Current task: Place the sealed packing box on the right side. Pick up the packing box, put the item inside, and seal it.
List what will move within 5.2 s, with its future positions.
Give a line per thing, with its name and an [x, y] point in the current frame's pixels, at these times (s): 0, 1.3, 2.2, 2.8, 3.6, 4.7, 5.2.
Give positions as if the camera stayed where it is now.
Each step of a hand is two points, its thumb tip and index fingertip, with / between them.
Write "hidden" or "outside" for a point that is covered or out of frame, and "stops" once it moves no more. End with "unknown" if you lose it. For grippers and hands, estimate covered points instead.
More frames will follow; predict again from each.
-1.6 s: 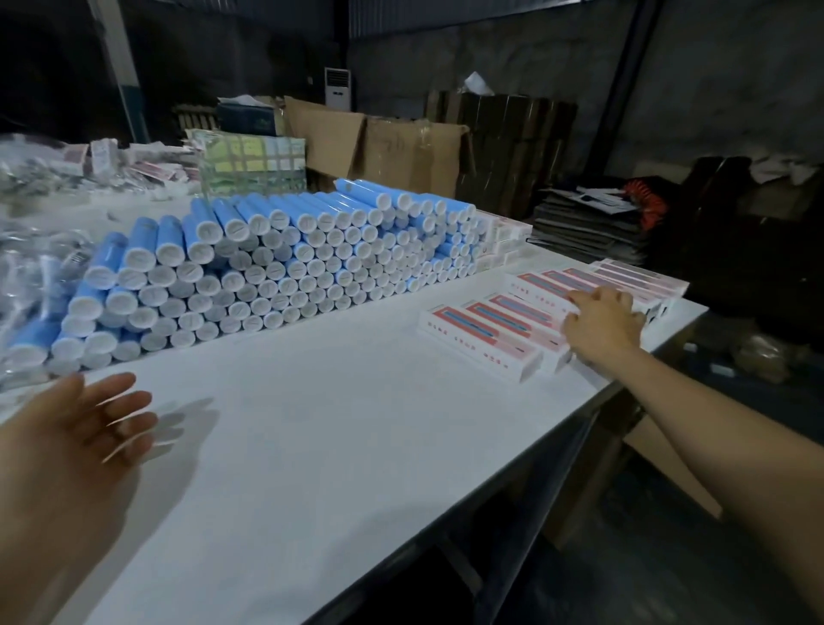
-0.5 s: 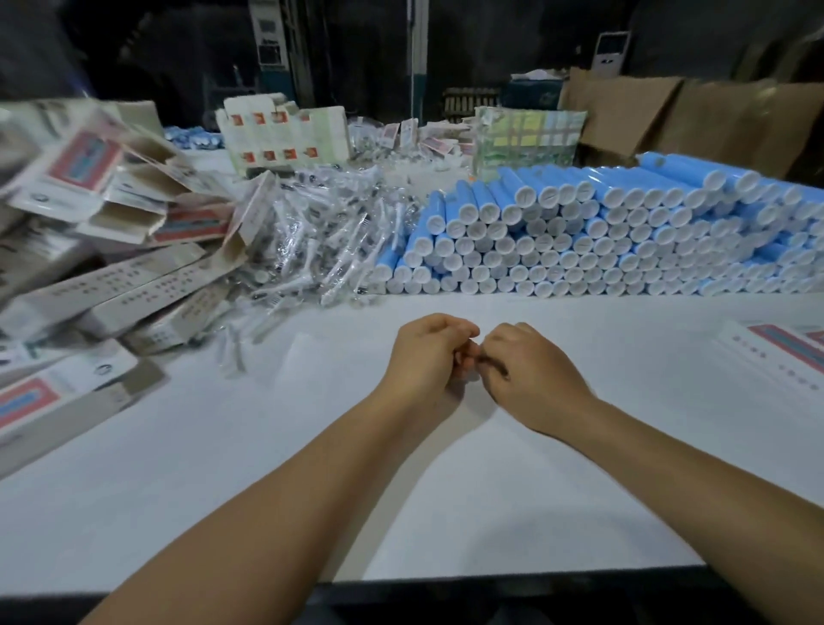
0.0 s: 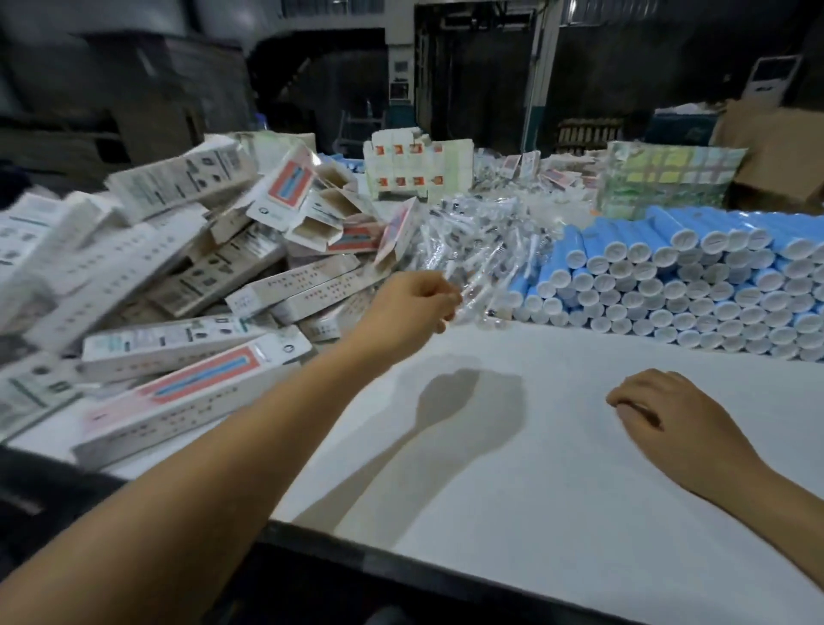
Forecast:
white and red toothbrush box: [193, 393] [529, 399] [583, 403] [569, 410] [576, 384] [559, 391] [562, 390]
blue toothbrush handle: outside outside outside outside [784, 340] hidden hidden
plastic-wrapped brush head: [377, 351] [377, 351] [377, 351] [377, 351] [377, 351] [377, 351] [499, 331]
left hand: [451, 297]/[462, 305] [567, 363]/[584, 380] [654, 425]/[636, 357] [622, 447]/[602, 385] [643, 400]/[613, 331] [616, 410]/[594, 349] unknown
right hand: [625, 409]/[608, 409] [667, 364]/[631, 367] [701, 351]/[683, 365] outside [787, 322]/outside [661, 299]/[646, 312] unknown

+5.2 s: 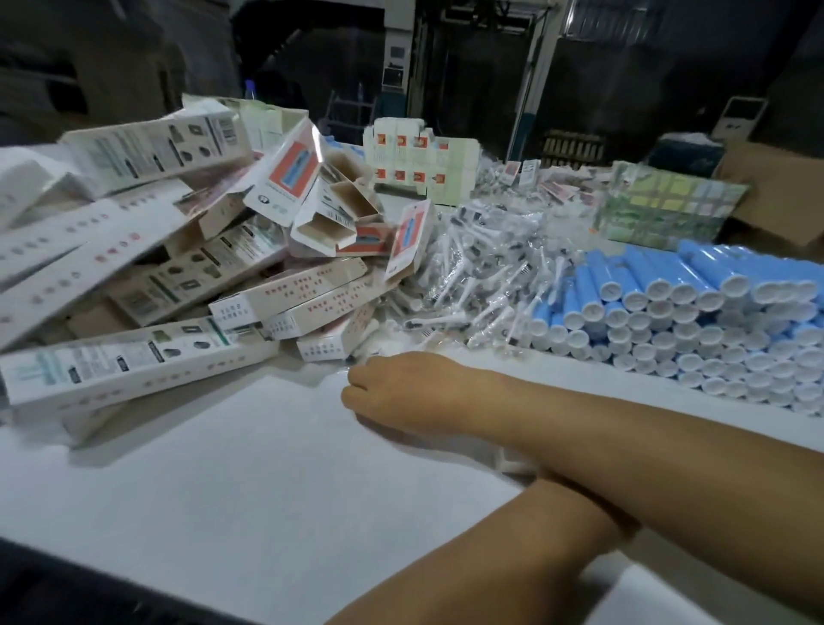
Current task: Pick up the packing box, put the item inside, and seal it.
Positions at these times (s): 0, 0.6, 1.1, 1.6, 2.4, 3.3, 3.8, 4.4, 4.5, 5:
white and red toothbrush box: [622, 456] [629, 455] [655, 451] [650, 438] [642, 439] [660, 451] [675, 450] [665, 452] stops
plastic-wrapped brush head: [530, 369] [742, 356] [715, 418] hidden hidden hidden hidden hidden hidden hidden

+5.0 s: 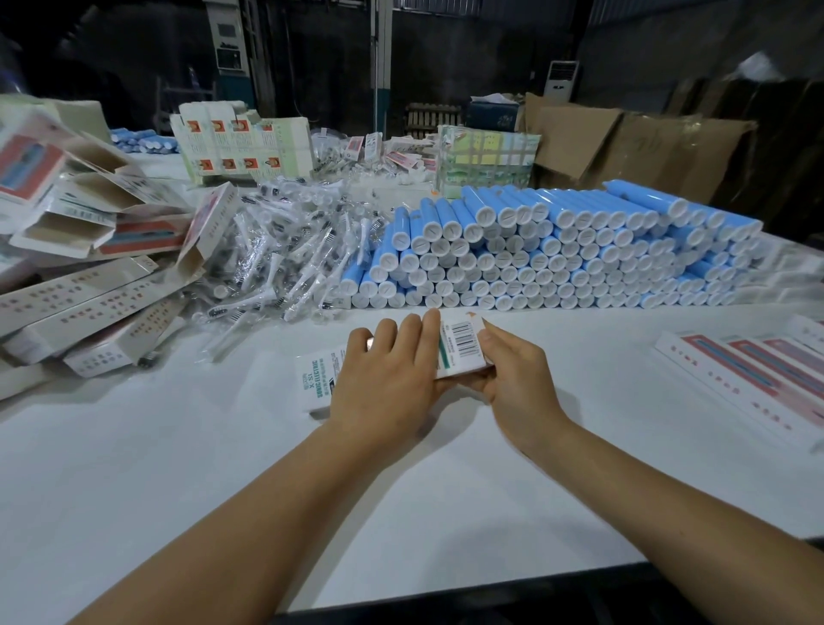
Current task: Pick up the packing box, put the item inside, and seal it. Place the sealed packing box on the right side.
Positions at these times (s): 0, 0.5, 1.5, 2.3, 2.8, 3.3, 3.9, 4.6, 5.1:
white and red toothbrush box: [394, 365] [392, 365] [384, 366] [379, 347] [691, 261] outside [803, 332] stops
left hand: [440, 380]/[412, 313] [443, 370]/[413, 311] [453, 379]/[414, 308] [328, 299]/[382, 309] unknown
right hand: [477, 331]/[454, 321] [475, 333]/[458, 316] [459, 336]/[451, 309] [394, 382]/[392, 327] [726, 301]/[715, 261] outside [471, 350]/[459, 355] [455, 392]/[440, 394] [455, 398]/[432, 395]

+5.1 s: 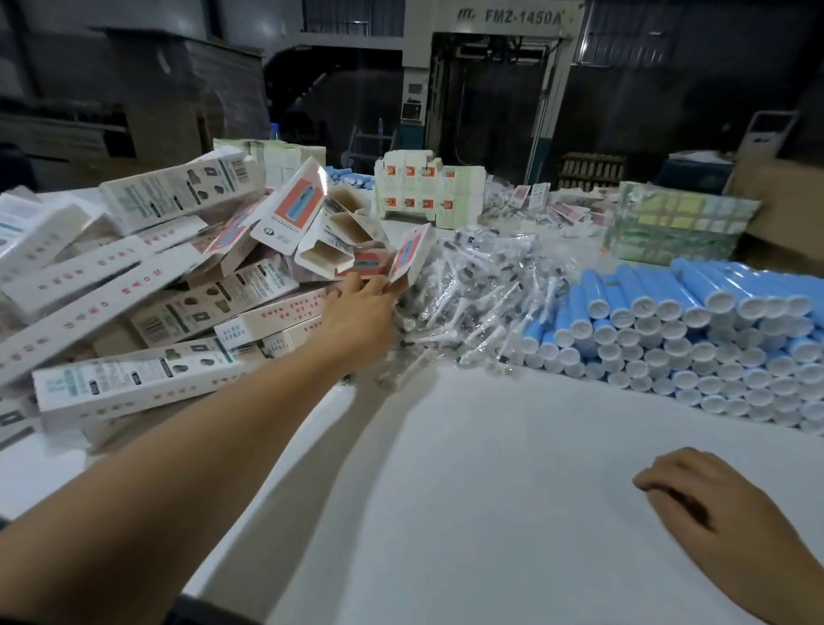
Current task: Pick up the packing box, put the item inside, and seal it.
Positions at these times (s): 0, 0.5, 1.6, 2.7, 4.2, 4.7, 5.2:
white and red toothbrush box: [408, 255] [369, 248] [592, 452] [605, 472] [602, 463] stops
plastic-wrapped brush head: [407, 370] [407, 370] [407, 370] [407, 370] [407, 370] [506, 350] [645, 322]
left hand: [386, 315]/[399, 284] [334, 157]/[352, 157] [671, 517]/[643, 410] [665, 501]/[615, 448] [643, 483]/[617, 415] unknown
right hand: [652, 510]/[632, 502] [651, 501]/[634, 502] [705, 462]/[714, 415] outside [647, 356]/[632, 376] [386, 376]/[383, 373] [693, 293]/[712, 296]

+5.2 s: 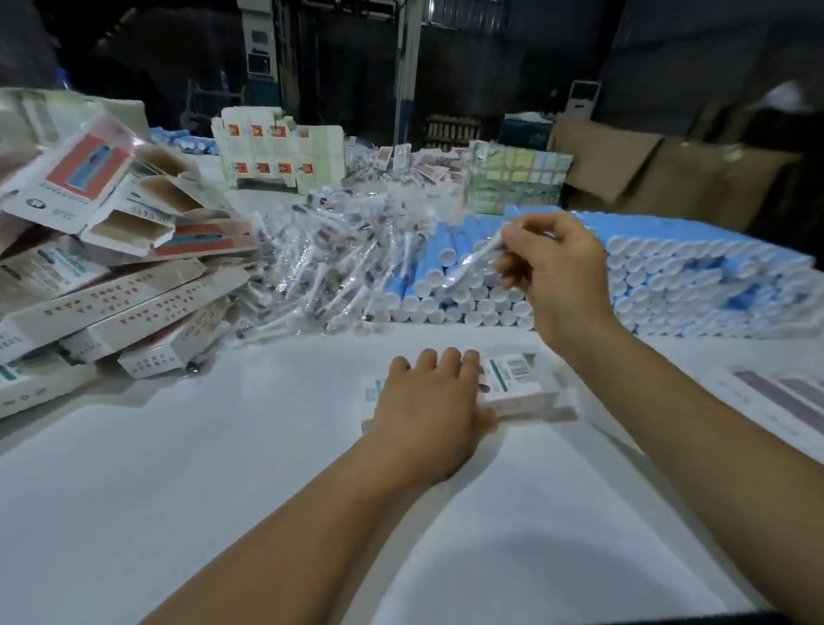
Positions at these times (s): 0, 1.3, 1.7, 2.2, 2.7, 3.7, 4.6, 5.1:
white and red toothbrush box: [461, 393] [459, 375] [438, 371] [448, 385] [445, 381] [462, 385] [458, 383] [450, 385]
left hand: [495, 402]/[472, 343] [496, 389]/[466, 328] [476, 375]/[447, 321] [494, 399]/[469, 335] [495, 392]/[464, 329] [505, 403]/[467, 336] [499, 408]/[465, 344] [503, 398]/[469, 328]
right hand: [503, 230]/[516, 230] [584, 334]/[550, 338] [538, 355]/[531, 354] [517, 366]/[526, 335] [521, 364]/[520, 338] [546, 347]/[512, 348] [541, 360]/[530, 329] [529, 365]/[520, 339]

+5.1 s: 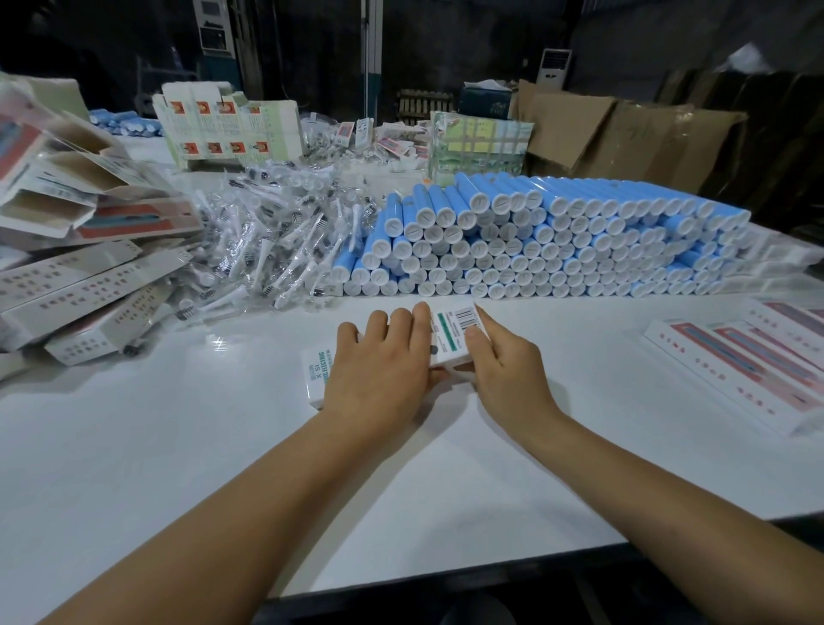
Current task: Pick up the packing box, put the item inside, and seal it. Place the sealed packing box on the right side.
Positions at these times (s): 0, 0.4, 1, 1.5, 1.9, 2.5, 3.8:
white and red toothbrush box: [395, 352] [395, 352] [368, 328] [391, 320] [594, 275] [809, 337] hidden
left hand: [445, 361]/[411, 295] [449, 361]/[410, 292] [332, 273]/[388, 294] [355, 284]/[401, 292] [405, 297]/[443, 320] [418, 314]/[451, 338] [325, 276]/[336, 283]
right hand: [471, 328]/[465, 303] [463, 327]/[461, 297] [435, 337]/[423, 308] [414, 369]/[410, 302] [619, 300]/[623, 264] outside [450, 368]/[434, 371]

